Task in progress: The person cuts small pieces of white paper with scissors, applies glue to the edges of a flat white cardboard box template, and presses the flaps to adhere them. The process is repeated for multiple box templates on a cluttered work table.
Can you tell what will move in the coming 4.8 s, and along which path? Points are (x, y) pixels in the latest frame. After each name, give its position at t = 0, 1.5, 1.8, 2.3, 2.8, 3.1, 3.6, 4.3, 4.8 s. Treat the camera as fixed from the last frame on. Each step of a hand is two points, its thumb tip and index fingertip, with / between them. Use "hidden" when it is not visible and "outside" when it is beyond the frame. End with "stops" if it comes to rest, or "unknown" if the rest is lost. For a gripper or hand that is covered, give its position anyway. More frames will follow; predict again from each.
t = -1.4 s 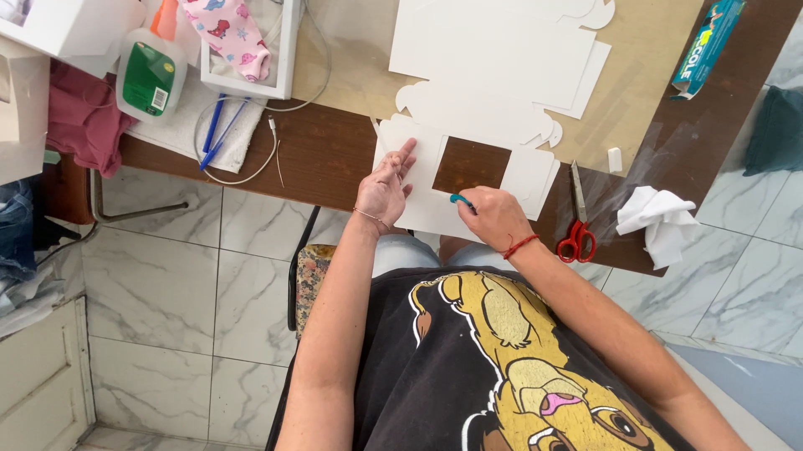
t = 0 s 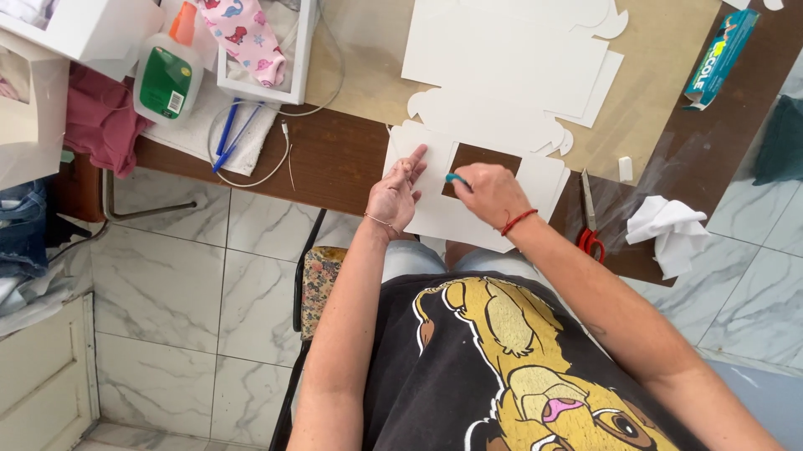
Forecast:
teal glue tube: (458, 180) (511, 151) (533, 158) (566, 160) (611, 141) stops
left hand: (402, 161)/(405, 169) (403, 161)/(407, 168) (404, 163)/(407, 168) (409, 164)/(409, 168) (437, 168)/(443, 177) (456, 170)/(460, 179) (456, 169)/(443, 166) (454, 169)/(436, 167) (452, 169)/(435, 167)
right hand: (452, 179)/(469, 191) (509, 152)/(512, 159) (533, 160)/(533, 162) (566, 161)/(566, 153) (610, 148)/(630, 130) (531, 175)/(528, 172) (519, 165)/(534, 161) (514, 169)/(531, 167) (513, 169)/(532, 166)

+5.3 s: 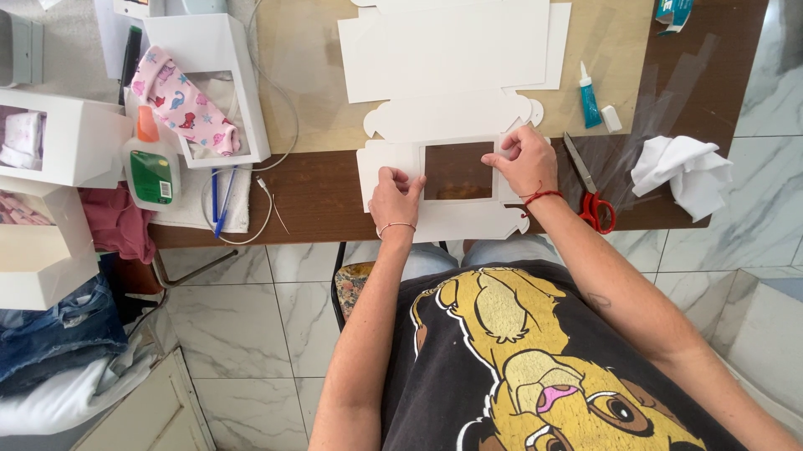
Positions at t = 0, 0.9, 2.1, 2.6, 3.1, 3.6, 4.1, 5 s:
crumpled white cloth: (683, 172) (683, 172) (472, 138) (487, 180) (489, 191) (459, 208) (434, 211) (412, 149)
left hand: (422, 179)/(405, 181) (421, 180)/(402, 181) (451, 198)/(456, 181) (450, 189)/(456, 161) (450, 180)/(456, 161) (431, 189)/(448, 155) (430, 191)/(441, 153) (425, 234)/(419, 204)
right hand: (485, 158)/(506, 150) (482, 158)/(503, 154) (412, 154)/(408, 149) (485, 186)/(488, 178) (487, 194)/(489, 188) (455, 216)/(454, 205) (436, 213)/(433, 206) (408, 154)/(414, 145)

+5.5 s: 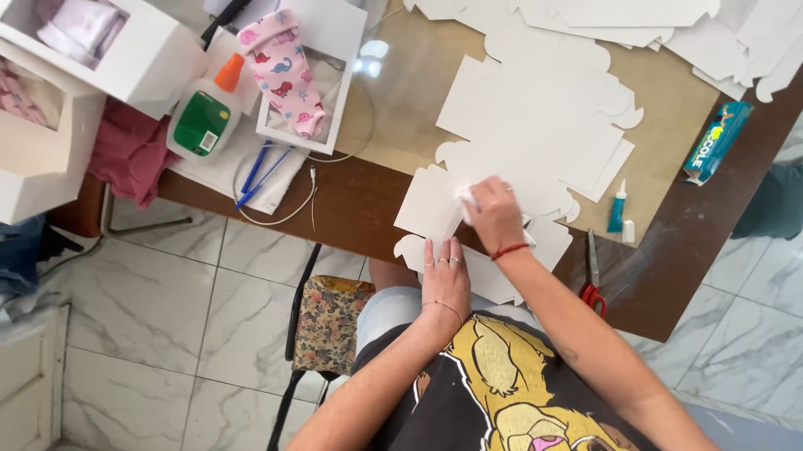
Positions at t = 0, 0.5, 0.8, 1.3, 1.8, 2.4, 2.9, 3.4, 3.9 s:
crumpled white cloth: (468, 200) (685, 279) (674, 291) stops
white cardboard box template: (517, 160) (517, 160) (525, 163) (545, 176) outside outside stops
white cardboard box template: (611, 170) (611, 170) (611, 170) (611, 170) (534, 182) (527, 181) (525, 180) (541, 174) (550, 170)
clear plastic sheet: (499, 230) (499, 230) (499, 230) (516, 244) (544, 20) outside outside hidden hidden
left hand: (464, 280)/(460, 247) (415, 215)/(396, 192) (426, 215)/(405, 193) (479, 250)/(471, 244) (417, 6)/outside (441, 162)/(435, 151) (438, 212)/(426, 195) (458, 231)/(446, 187) (449, 227)/(447, 214)
right hand: (463, 203)/(470, 192) (700, 262)/(713, 259) (646, 264)/(646, 260) (576, 273)/(580, 263) (574, 277)/(580, 262) (569, 279)/(579, 269) (576, 268)/(587, 262) (578, 267)/(597, 251) (600, 270)/(604, 260)

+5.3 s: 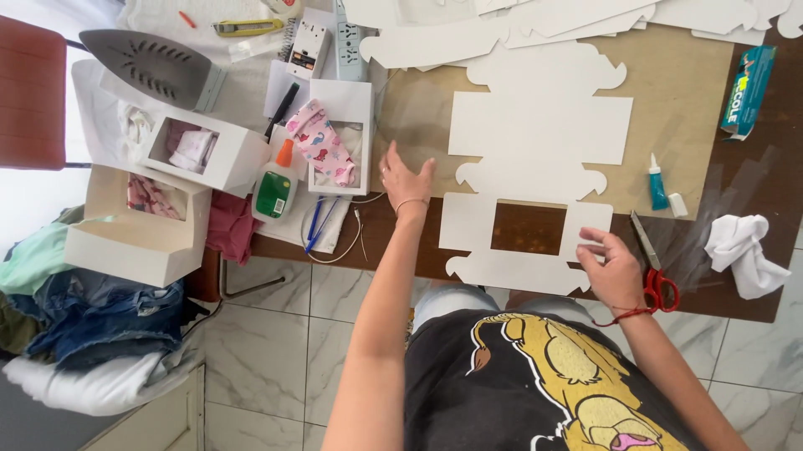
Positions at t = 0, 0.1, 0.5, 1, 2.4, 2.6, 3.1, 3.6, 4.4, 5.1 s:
red-handled scissors: (651, 267) (651, 267) (651, 267) (651, 267) (651, 267) (651, 267) (651, 267) (662, 260) (698, 312) (680, 295)
clear plastic sheet: (417, 132) (417, 132) (417, 132) (425, 127) (530, 220) (531, 221) (531, 219) (576, 176) (614, 159) (623, 172)
left hand: (432, 164)/(393, 143) (434, 157)/(394, 135) (418, 136)/(398, 121) (432, 149)/(403, 86) (492, 243)/(484, 235) (493, 241)/(484, 235) (495, 240)/(484, 236) (572, 213)/(566, 200) (618, 197)/(609, 180) (624, 211)/(613, 195)
right hand: (580, 252)/(582, 229) (578, 257)/(580, 235) (584, 260)/(586, 239) (596, 277)/(596, 257) (568, 233)/(571, 224) (569, 233)/(572, 225) (571, 231)/(574, 225) (653, 279)/(667, 264) (691, 344)/(666, 325) (668, 325)/(653, 296)

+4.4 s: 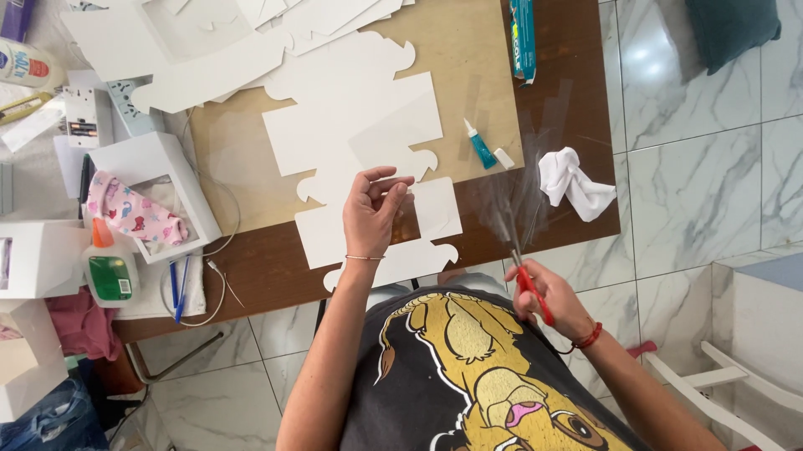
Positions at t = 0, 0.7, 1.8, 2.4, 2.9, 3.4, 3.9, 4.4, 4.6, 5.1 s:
red-handled scissors: (519, 263) (499, 253) (506, 246) (509, 246) (504, 246) (502, 214) (489, 209) stops
clear plastic sheet: (393, 150) (406, 159) (462, 216) (474, 234) (472, 240) (428, 222) (408, 228) (381, 222) stops
left hand: (404, 186)/(394, 172) (415, 198)/(404, 185) (444, 214)/(440, 199) (455, 232)/(454, 219) (455, 231)/(454, 219) (421, 228)/(417, 216) (392, 247)/(382, 243) (346, 255)/(339, 252) stops
right hand: (514, 298)/(506, 281) (490, 288)/(487, 259) (490, 274)/(492, 261) (495, 270)/(495, 258) (488, 264)/(490, 251) (494, 239)/(507, 220) (445, 230)/(449, 216) (410, 219)/(418, 209) stops

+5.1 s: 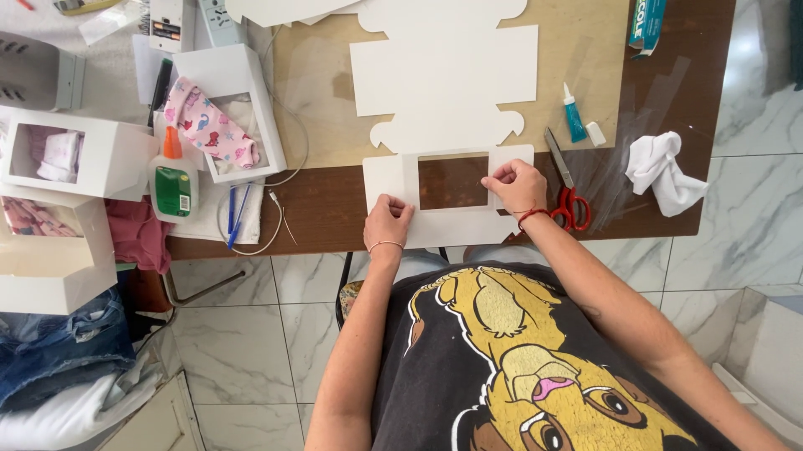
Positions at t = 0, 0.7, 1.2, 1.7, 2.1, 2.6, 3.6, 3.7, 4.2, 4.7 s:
red-handled scissors: (567, 187) (567, 187) (567, 187) (578, 187) (599, 226) (578, 214) (585, 218) (588, 213) (597, 208) (600, 191)
clear plastic sheet: (452, 180) (453, 180) (464, 140) (476, 69) (484, 72) (498, 63) (505, 73) (530, 88) (545, 109) (492, 115)
left hand: (412, 209)/(403, 210) (413, 210)/(402, 210) (453, 177)/(444, 164) (460, 116)/(455, 110) (449, 95)/(449, 94) (471, 111)/(469, 110) (478, 119)/(478, 120) (495, 126)/(493, 127) (519, 138)/(518, 139) (467, 150)/(467, 150)
right hand: (485, 183)/(495, 179) (486, 182)/(495, 177) (519, 207)/(522, 200) (566, 221)/(575, 199) (606, 277)/(571, 250) (570, 263)/(552, 226) (554, 244)/(561, 232) (556, 244)/(561, 228) (570, 230)/(572, 224) (590, 222)/(603, 204)

